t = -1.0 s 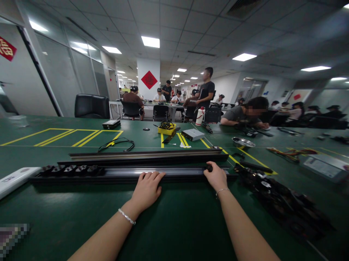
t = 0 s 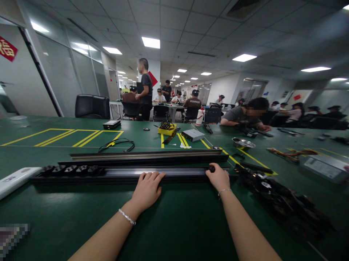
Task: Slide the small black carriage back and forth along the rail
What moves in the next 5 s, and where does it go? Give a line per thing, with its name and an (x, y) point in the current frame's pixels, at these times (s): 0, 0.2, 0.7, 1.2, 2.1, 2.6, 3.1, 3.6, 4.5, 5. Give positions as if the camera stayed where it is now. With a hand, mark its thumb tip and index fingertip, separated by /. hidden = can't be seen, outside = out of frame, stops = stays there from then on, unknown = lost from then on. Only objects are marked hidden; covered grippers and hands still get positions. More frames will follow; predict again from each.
small black carriage: (212, 168) (212, 168) (213, 169) (214, 169) (216, 169) (217, 169) stops
right hand: (209, 170)/(209, 166) (209, 170)/(210, 166) (211, 170)/(212, 165) (211, 171)/(212, 166) (214, 170)/(214, 166) (214, 171)/(214, 166) (214, 171)/(215, 166) stops

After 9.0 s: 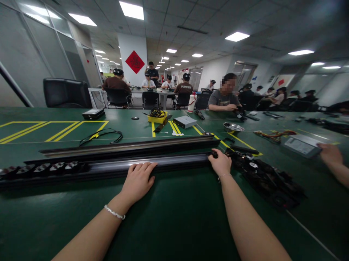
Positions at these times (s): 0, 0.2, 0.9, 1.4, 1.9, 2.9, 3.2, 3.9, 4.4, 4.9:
left hand: (153, 176)/(157, 164) (153, 175)/(157, 164) (152, 176)/(156, 164) (155, 176)/(158, 164) (169, 168)/(168, 158) (168, 170)/(165, 165) stops

